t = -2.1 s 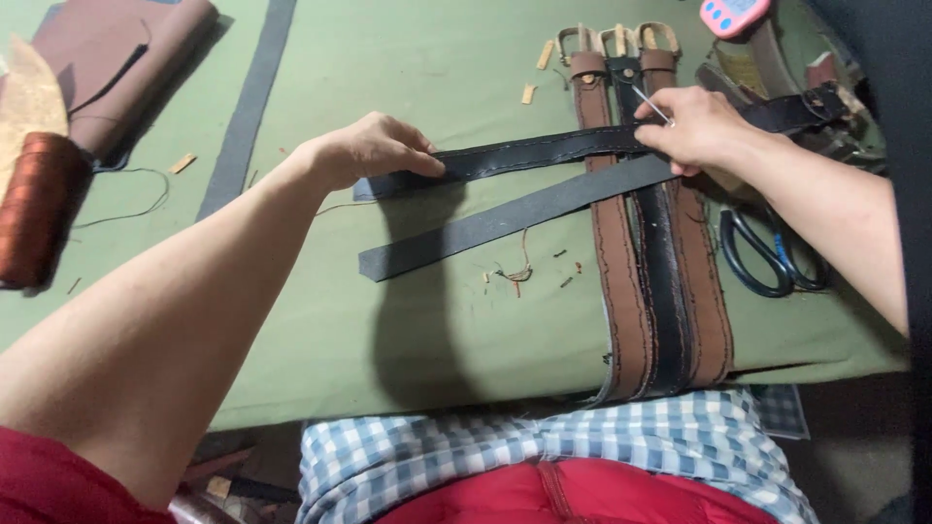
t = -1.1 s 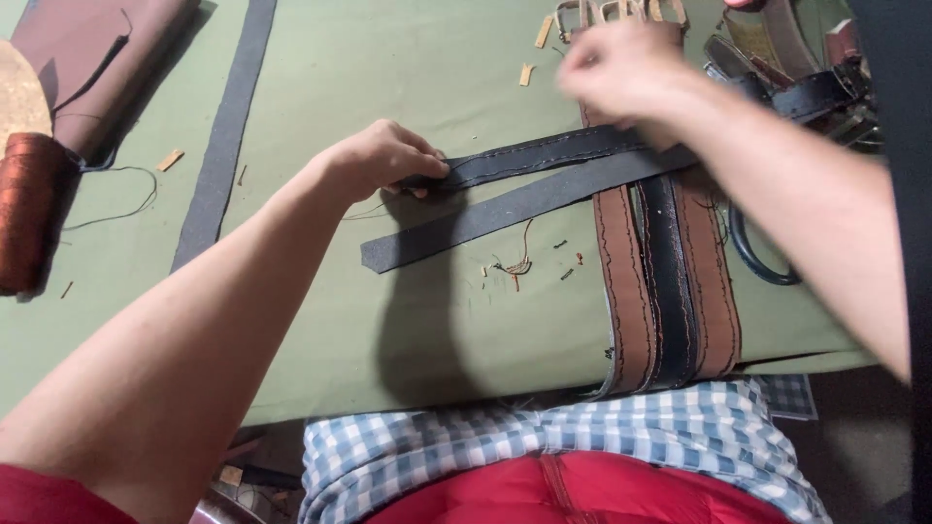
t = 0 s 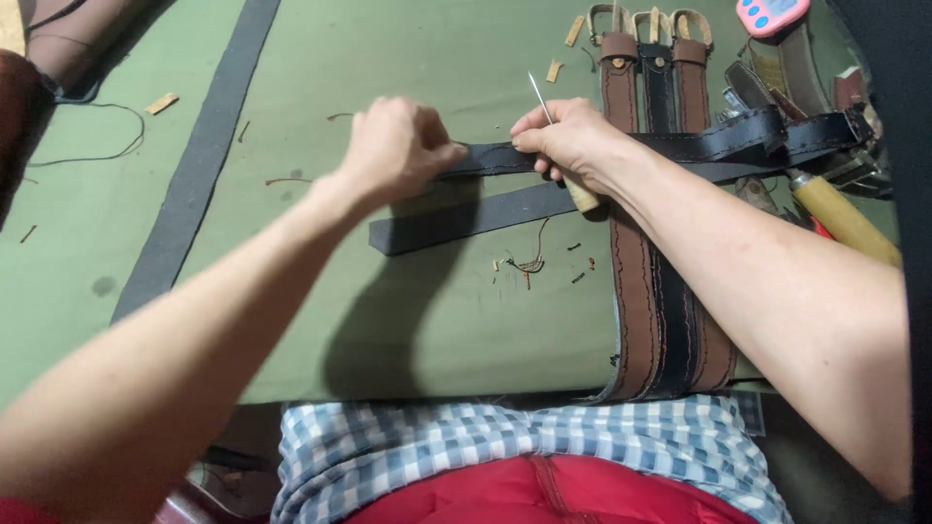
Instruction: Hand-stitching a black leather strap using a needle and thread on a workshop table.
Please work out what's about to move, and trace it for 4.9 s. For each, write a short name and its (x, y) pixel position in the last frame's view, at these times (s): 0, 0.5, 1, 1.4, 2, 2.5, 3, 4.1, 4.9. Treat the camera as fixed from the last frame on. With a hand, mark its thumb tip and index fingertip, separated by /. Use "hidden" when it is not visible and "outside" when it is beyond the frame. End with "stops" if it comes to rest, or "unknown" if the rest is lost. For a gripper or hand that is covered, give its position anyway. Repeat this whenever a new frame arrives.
black stitched leather strap: (648, 147) (655, 147) (651, 148) (648, 147) (644, 145) (643, 145) (650, 145) (638, 152) (680, 146)
wooden-handled stitching awl: (565, 156) (566, 164) (567, 162) (569, 165) (563, 156) (561, 155) (562, 161) (519, 191) (614, 178)
brown stitching thread: (299, 180) (312, 184) (387, 165) (418, 293) (433, 266) (433, 266) (433, 266) (473, 225) (514, 242)
brown stitching thread: (342, 115) (342, 115) (342, 115) (342, 115) (433, 137) (428, 136) (361, 119) (343, 127) (342, 133)
left hand: (465, 149)/(442, 150) (463, 167)/(461, 165) (357, 167)/(357, 165) (313, 303)/(324, 315) (392, 129)/(390, 129) (393, 114)/(396, 114) (486, 149)/(487, 141) (482, 146)/(488, 141) (492, 167)/(489, 152)
right hand: (516, 144)/(517, 135) (519, 144)/(519, 137) (520, 145)/(518, 136) (516, 146)/(517, 140) (508, 147)/(518, 141) (511, 147)/(517, 143) (521, 139)/(523, 138) (491, 183)/(503, 185) (566, 172)/(571, 179)

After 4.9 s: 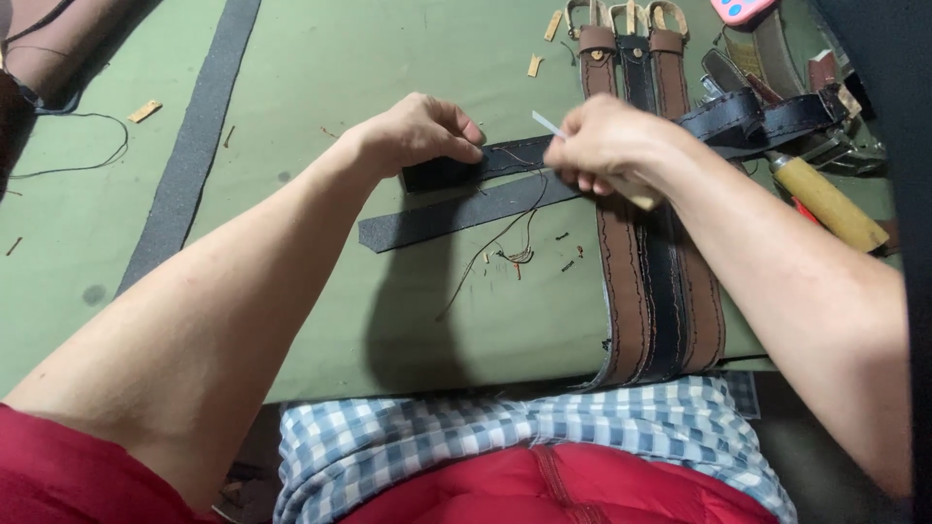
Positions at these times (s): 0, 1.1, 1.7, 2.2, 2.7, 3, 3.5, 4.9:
black stitched leather strap: (663, 131) (641, 132) (641, 131) (638, 132) (679, 129) (628, 132) stops
wooden-handled stitching awl: (600, 166) (563, 141) (562, 142) (564, 143) (561, 157) (532, 182) stops
brown stitching thread: (329, 132) (392, 137) (428, 113) (388, 85) stops
left hand: (480, 161)/(476, 146) (370, 138)/(369, 127) (368, 66)/(381, 62) (485, 132)/(471, 135) (484, 133)/(473, 138) (484, 128)/(477, 134) (473, 124)/(477, 139) (471, 127)/(476, 140)
right hand: (553, 162)/(557, 168) (521, 138)/(524, 133) (515, 136)/(521, 134) (519, 137)/(523, 132) (533, 122)/(522, 98) (505, 155)/(510, 112) (505, 158)/(497, 119) (502, 154)/(493, 124)

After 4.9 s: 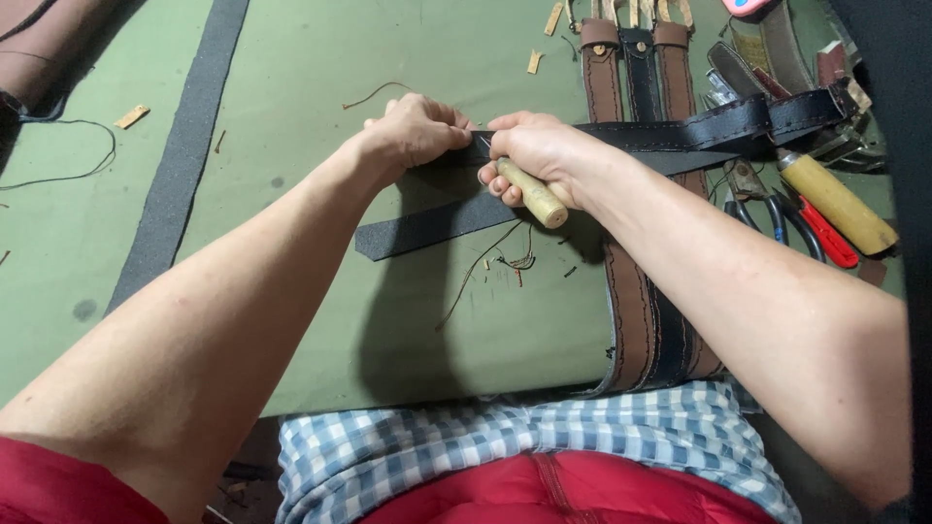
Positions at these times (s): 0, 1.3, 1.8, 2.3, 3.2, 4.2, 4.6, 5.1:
wooden-handled stitching awl: (524, 185) (531, 193) (534, 193) (532, 197) (524, 197) (516, 187) (509, 178) (505, 174)
left hand: (467, 131)/(474, 144) (481, 136)/(479, 123) (475, 142)/(475, 130) (473, 143)/(471, 134) (475, 138)/(475, 127) (484, 144)/(478, 134) (485, 142)/(479, 134) (478, 148)/(474, 145)
right hand: (500, 159)/(490, 126) (500, 158)/(491, 124) (500, 156)/(493, 129) (498, 150)/(491, 130) (488, 157)/(512, 121) (491, 155)/(497, 126) (494, 156)/(497, 128) (492, 174)/(492, 135)

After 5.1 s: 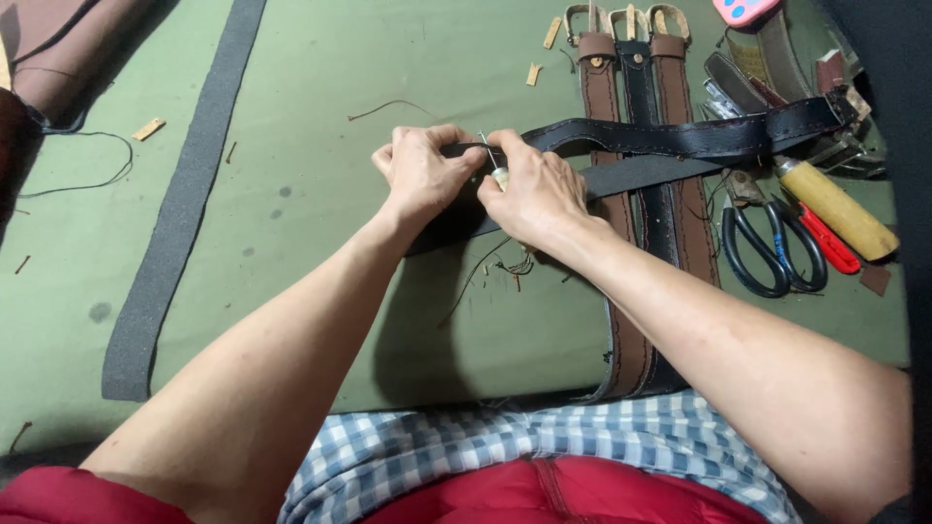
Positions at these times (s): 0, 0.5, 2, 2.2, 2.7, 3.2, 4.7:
brown stitching thread: (393, 102) (393, 102) (465, 129) (469, 135) (472, 124) (479, 126) (473, 133)
left hand: (478, 156)/(475, 154) (476, 157)/(476, 154) (460, 131)/(462, 129) (467, 143)/(466, 138) (458, 134)/(459, 134) (468, 118)/(473, 124) (476, 140)/(461, 138)

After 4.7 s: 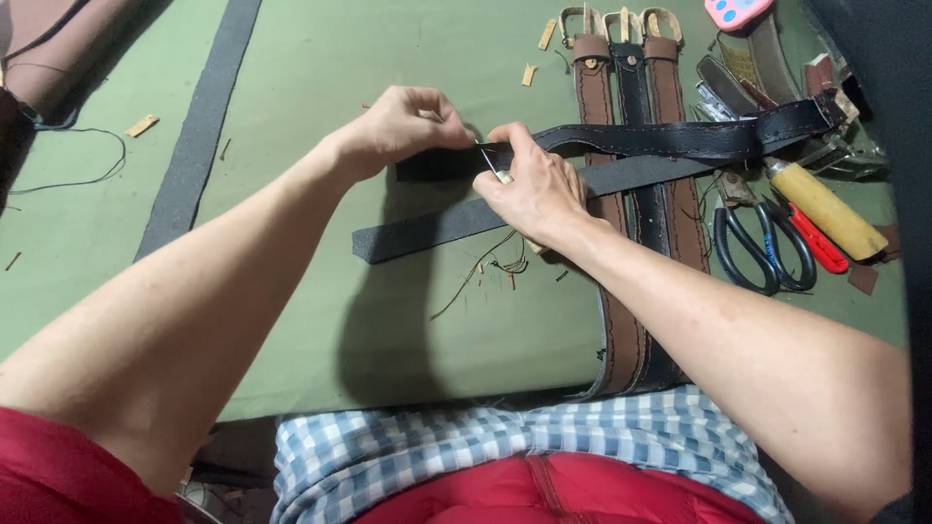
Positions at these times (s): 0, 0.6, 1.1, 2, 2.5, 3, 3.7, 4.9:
wooden-handled stitching awl: (507, 183) (509, 181) (512, 191) (499, 131) (503, 132) (528, 161) (519, 164) (516, 152)
brown stitching thread: (484, 256) (484, 256) (490, 228) (483, 230) (485, 180) stops
brown stitching thread: (469, 131) (382, 109) (381, 109) (374, 111) stops
left hand: (472, 138)/(457, 135) (476, 142)/(473, 134) (469, 145)/(468, 143) (463, 141)/(455, 155) (465, 145)/(459, 153) (472, 142)/(467, 147) (467, 136)/(462, 147) (466, 135)/(460, 143)
right hand: (488, 176)/(495, 141) (488, 174)/(487, 148) (489, 158)/(477, 147) (478, 144)/(481, 137) (489, 133)/(485, 138) (485, 146)/(492, 143) (480, 154)/(485, 150) (485, 146)/(488, 139)

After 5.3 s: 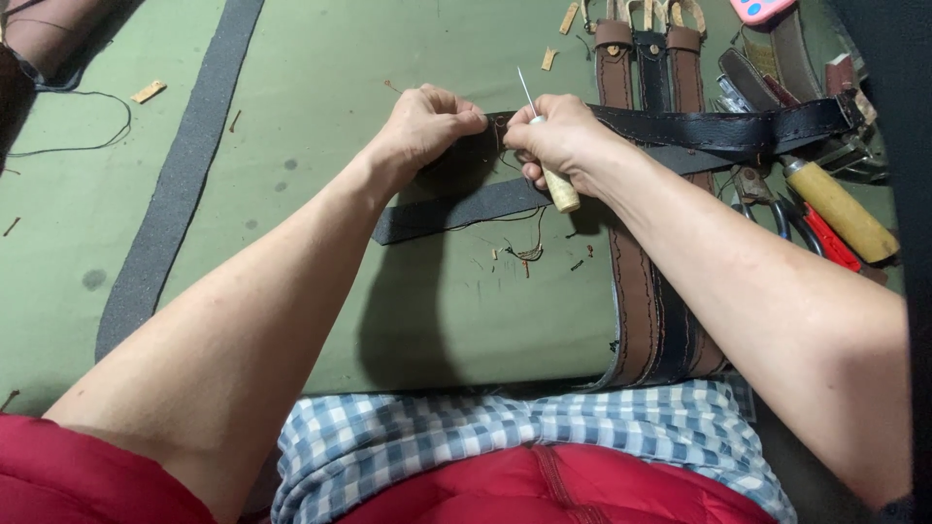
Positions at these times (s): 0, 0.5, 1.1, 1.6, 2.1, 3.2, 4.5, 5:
wooden-handled stitching awl: (548, 153) (544, 155) (544, 155) (536, 145) (530, 131) (540, 162) stops
brown stitching thread: (501, 157) (500, 155) (501, 154) (500, 159) (509, 215) (503, 218) stops
left hand: (486, 117)/(480, 127) (487, 117)/(484, 122) (486, 117)/(482, 123) (483, 120)/(470, 112) (473, 122)/(483, 113) (484, 138)/(487, 135) (482, 129)/(484, 123) (477, 136)/(486, 139)
right hand: (512, 143)/(514, 129) (494, 129)/(504, 131) (504, 140)/(515, 124) (507, 139)/(507, 130) (514, 132)/(508, 125) (492, 132)/(505, 138) (495, 139)/(506, 137) (495, 141)/(501, 138)

